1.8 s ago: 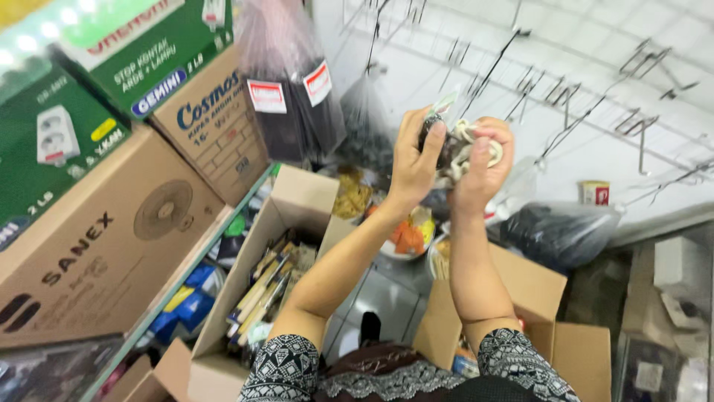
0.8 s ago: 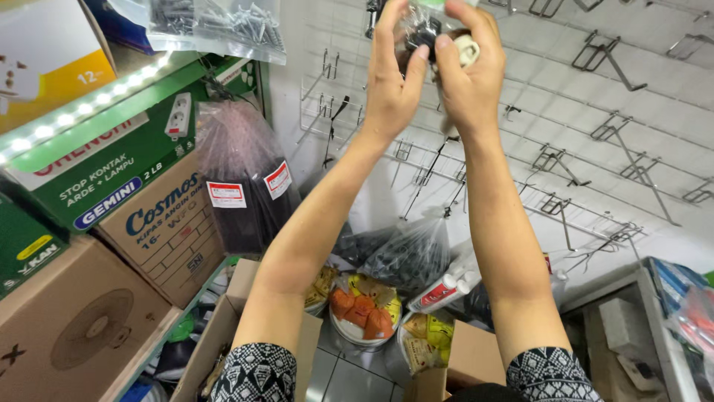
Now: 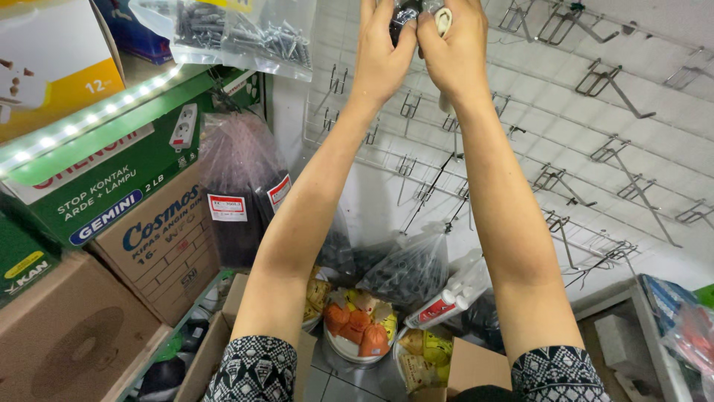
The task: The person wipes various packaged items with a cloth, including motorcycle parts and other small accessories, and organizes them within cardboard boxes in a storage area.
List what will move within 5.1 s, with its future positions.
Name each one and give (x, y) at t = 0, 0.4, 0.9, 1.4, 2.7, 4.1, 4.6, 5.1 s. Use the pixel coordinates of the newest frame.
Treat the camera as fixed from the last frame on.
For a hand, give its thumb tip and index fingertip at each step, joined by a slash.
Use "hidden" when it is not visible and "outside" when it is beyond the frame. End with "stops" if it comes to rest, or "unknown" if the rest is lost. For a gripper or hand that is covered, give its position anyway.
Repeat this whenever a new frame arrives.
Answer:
pale yellow-green cloth: (443, 25) (444, 17) (436, 24) (434, 101) outside hidden outside outside
green-topped packet of black parts: (405, 17) (406, 13) (405, 18) (386, 68) hidden hidden hidden hidden
left hand: (410, 22)/outside (412, 16)/outside (405, 33)/(401, 4) (400, 124)/(395, 87) outside outside outside outside
right hand: (425, 12)/(431, 5) (426, 7)/(427, 21) (422, 23)/(430, 15) (422, 81)/(428, 67) outside outside outside outside

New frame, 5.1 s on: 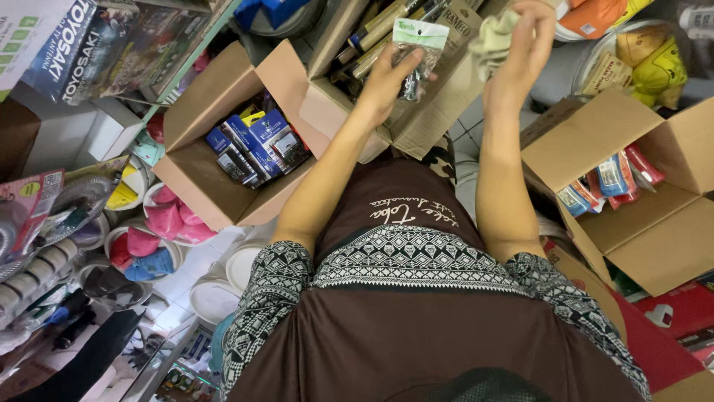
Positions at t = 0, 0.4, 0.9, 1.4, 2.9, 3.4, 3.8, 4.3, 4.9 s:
pale yellow-green cloth: (492, 42) (462, 32) (468, 30) (493, 55) (513, 17) (458, 44) (457, 46) (477, 68) (506, 20)
green-topped packet of black parts: (416, 58) (436, 66) (457, 55) (472, 46) (445, 54) (451, 48) (452, 42) (459, 44) (482, 58)
left hand: (415, 54)/(421, 49) (427, 56)/(433, 56) (452, 40)/(453, 31) (458, 36)/(469, 27) (429, 32)/(453, 42) (433, 22)/(456, 32) (436, 23)/(459, 27) (434, 22)/(463, 27) (479, 44)/(482, 62)
right hand: (498, 27)/(494, 18) (463, 31)/(464, 17) (478, 44)/(484, 22) (525, 42)/(518, 14) (500, 49)/(495, 22) (481, 67)/(480, 41) (462, 87)/(453, 63) (485, 87)/(481, 67) (516, 60)/(515, 33)

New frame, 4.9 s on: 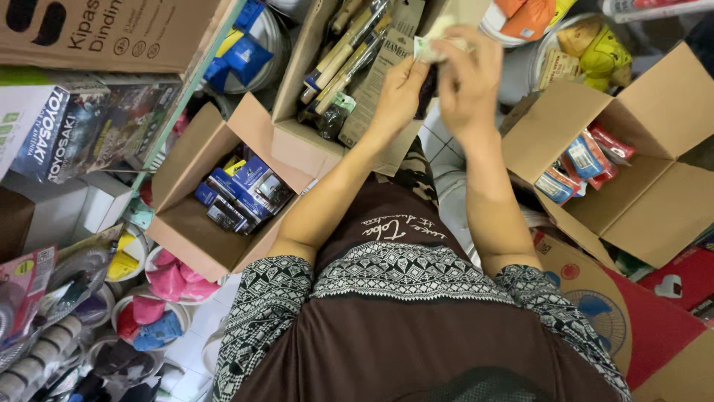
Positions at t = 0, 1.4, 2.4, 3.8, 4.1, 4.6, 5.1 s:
pale yellow-green cloth: (442, 30) (494, 67) outside hidden hidden hidden hidden
green-topped packet of black parts: (427, 67) (448, 65) outside hidden hidden hidden hidden
left hand: (426, 54)/(434, 70) (424, 45)/(452, 47) outside unknown
right hand: (460, 64)/(452, 40) (493, 83)/(501, 54) outside unknown

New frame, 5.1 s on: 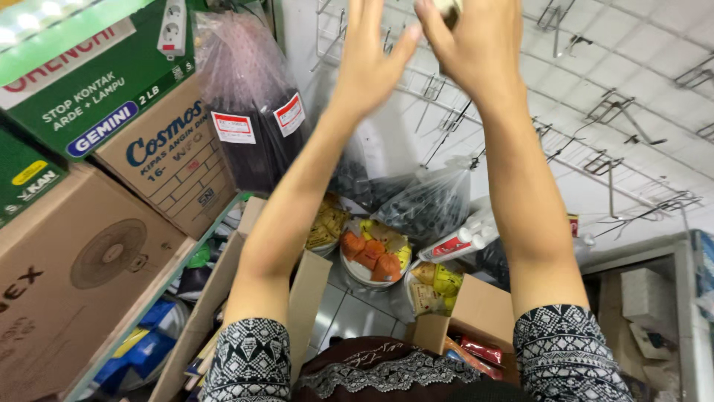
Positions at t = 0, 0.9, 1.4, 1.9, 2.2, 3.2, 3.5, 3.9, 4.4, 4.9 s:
pale yellow-green cloth: (446, 9) (296, 388) outside outside outside outside outside outside outside outside
left hand: (417, 27)/outside (302, 392)/(302, 380) outside outside outside outside outside outside outside outside
right hand: (423, 4)/outside (303, 384)/(293, 366) outside outside outside outside outside outside outside outside/(311, 390)

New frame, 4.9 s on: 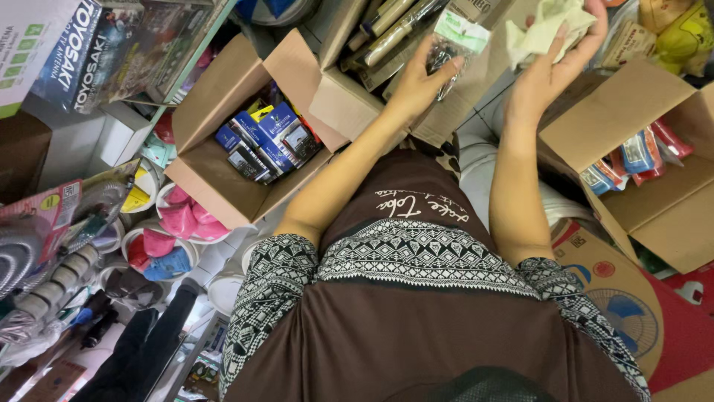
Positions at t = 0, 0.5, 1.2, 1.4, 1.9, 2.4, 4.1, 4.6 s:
pale yellow-green cloth: (547, 30) (514, 40) (469, 78) (462, 68) (435, 29) (515, 54) (507, 55) (503, 61)
green-topped packet of black parts: (453, 51) (455, 43) (479, 34) (477, 33) (462, 42) (450, 49) (467, 70) (458, 67)
left hand: (458, 64)/(451, 39) (459, 59)/(456, 29) (468, 48)/(443, 9) (461, 44)/(449, 11) (443, 36)/(445, 24) (440, 39)/(451, 47) (457, 61)/(459, 81) (447, 52)/(455, 71)
right hand: (557, 31)/(584, 8) (535, 35)/(546, 13) (507, 51)/(474, 39) (508, 47)/(475, 32) (456, 56)/(460, 35) (544, 51)/(571, 23) (533, 26)/(547, 19) (514, 50)/(522, 47)

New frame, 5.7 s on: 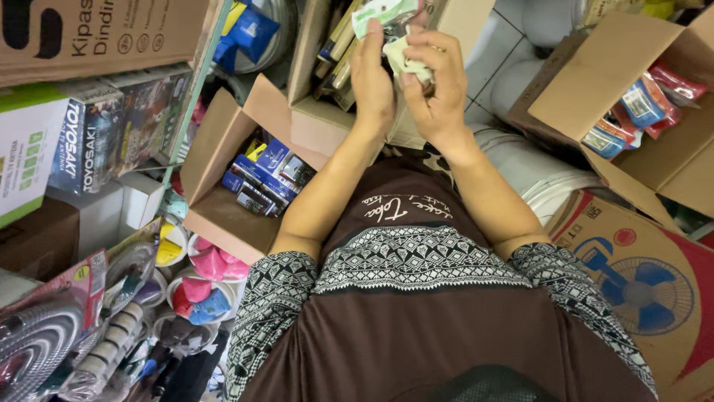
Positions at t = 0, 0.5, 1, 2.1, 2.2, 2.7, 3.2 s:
pale yellow-green cloth: (408, 60) (432, 69) (420, 66) (457, 26) (475, 34) outside hidden
green-topped packet of black parts: (390, 27) (411, 40) (387, 27) (406, 44) (419, 34) outside hidden
left hand: (373, 30)/(406, 24) (391, 30)/(414, 37) (389, 32)/(416, 21) (396, 34)/(424, 28) (402, 18)/(434, 16) outside unknown
right hand: (409, 71)/(418, 52) (436, 65)/(448, 29) (426, 78)/(428, 53) (470, 16)/outside (485, 18)/outside outside unknown

